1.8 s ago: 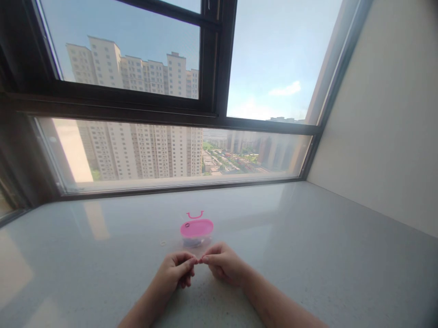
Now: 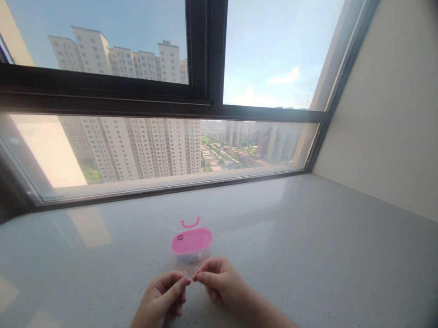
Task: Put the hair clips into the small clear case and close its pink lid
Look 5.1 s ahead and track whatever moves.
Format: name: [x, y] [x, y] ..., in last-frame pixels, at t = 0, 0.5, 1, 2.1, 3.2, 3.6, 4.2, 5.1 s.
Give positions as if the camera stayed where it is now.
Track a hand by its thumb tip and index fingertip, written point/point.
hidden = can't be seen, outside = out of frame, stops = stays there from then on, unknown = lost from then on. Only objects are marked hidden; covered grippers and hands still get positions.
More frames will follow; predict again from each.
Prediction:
left hand: [189, 278]/[188, 289] [188, 278]/[187, 287] [189, 278]/[187, 288] [189, 276]/[189, 284] [186, 276]/[187, 282] [184, 271]/[186, 276] [187, 271]/[187, 278] [187, 273]/[188, 281]

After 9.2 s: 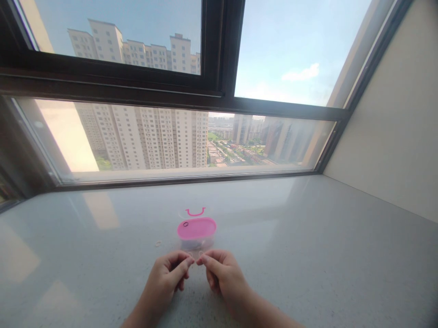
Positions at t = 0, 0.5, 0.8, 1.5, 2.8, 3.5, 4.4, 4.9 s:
right hand: [203, 255]/[198, 264] [205, 253]/[201, 263] [206, 253]/[203, 263] [203, 254]/[201, 264] [201, 257]/[196, 266] stops

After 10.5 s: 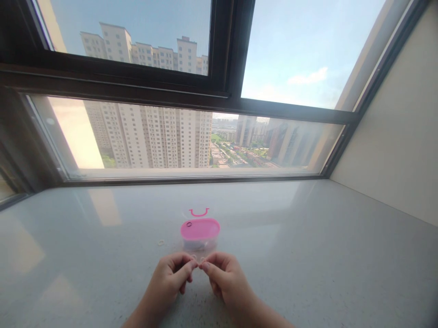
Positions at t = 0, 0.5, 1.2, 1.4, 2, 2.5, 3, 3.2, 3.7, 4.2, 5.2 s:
right hand: [202, 261]/[203, 271] [201, 262]/[202, 271] [201, 263]/[202, 273] [201, 262]/[202, 272] [202, 263]/[203, 271] [204, 267]/[200, 272] [199, 270]/[200, 278] [199, 269]/[203, 279] [199, 266]/[203, 277] [201, 269]/[203, 277] [205, 274]/[205, 279]

